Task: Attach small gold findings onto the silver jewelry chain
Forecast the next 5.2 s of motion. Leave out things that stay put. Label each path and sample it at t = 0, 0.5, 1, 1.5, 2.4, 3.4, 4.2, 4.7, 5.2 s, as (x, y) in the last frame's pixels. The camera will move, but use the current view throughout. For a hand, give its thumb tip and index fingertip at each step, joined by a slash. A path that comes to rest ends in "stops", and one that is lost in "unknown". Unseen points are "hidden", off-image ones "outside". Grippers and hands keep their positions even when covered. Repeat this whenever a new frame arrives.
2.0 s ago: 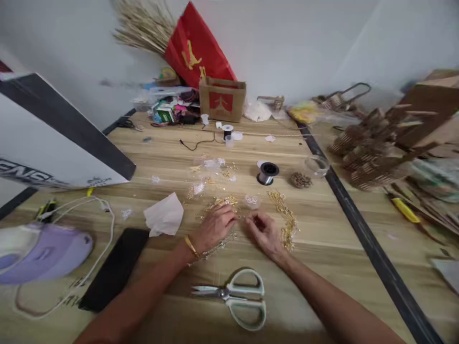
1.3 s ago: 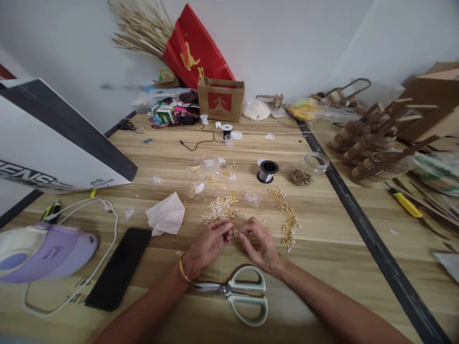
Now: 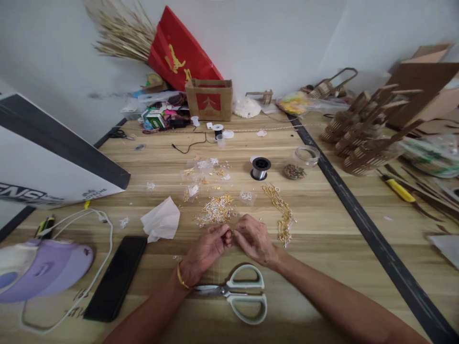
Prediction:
silver jewelry chain: (232, 235) (232, 234) (230, 236) (230, 236) (231, 235) (230, 236) (230, 236) (230, 236) (225, 242)

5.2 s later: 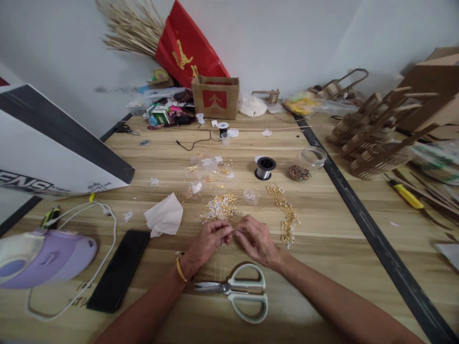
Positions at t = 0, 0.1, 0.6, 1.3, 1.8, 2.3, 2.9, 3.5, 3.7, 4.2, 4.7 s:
silver jewelry chain: (228, 240) (227, 241) (219, 244) (217, 245) (222, 244) (220, 244) stops
left hand: (234, 230)/(232, 234) (234, 230)/(232, 234) (231, 228)/(229, 231) (227, 226)/(226, 229) (228, 231)/(229, 234) (228, 231)/(229, 235) (222, 224)/(223, 226) (220, 223)/(228, 218) (225, 227)/(234, 221) (231, 218)/(233, 224) (236, 214)/(235, 217)
right hand: (237, 234)/(235, 235) (238, 234)/(234, 235) (235, 235)/(233, 232) (234, 236)/(232, 227) (234, 236)/(227, 233) (234, 235)/(228, 233) (237, 229)/(234, 231) (242, 217)/(242, 222) (243, 216)/(244, 219) (248, 210)/(249, 213) (248, 209)/(249, 213)

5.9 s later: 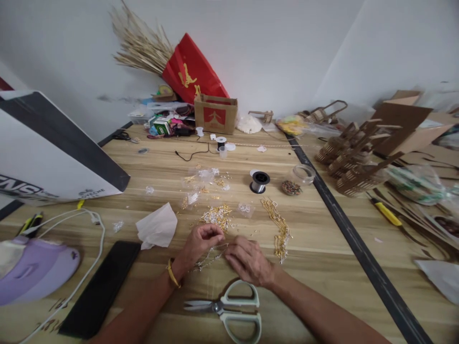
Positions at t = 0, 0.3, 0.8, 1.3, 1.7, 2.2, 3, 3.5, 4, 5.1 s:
right hand: (228, 257)/(225, 257) (230, 253)/(226, 254) (231, 249)/(229, 252) (228, 258)/(224, 261) (218, 278)/(214, 281) (230, 251)/(226, 252) (231, 245)/(230, 249) stops

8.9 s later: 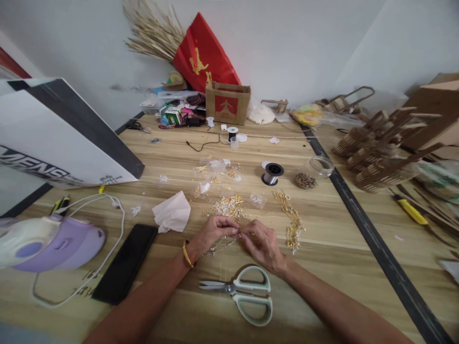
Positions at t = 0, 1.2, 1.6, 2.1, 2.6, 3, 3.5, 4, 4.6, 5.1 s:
left hand: (239, 233)/(240, 230) (241, 234)/(239, 231) (239, 231)/(237, 230) (236, 231)/(234, 229) (235, 226)/(232, 224) (235, 230)/(232, 225) (238, 229)/(234, 223) (236, 227)/(235, 225) (237, 224)/(237, 223) (237, 223)/(236, 226)
right hand: (242, 237)/(239, 236) (242, 236)/(239, 236) (244, 235)/(241, 235) (247, 231)/(247, 235) (243, 231)/(240, 234) (241, 226)/(239, 229) stops

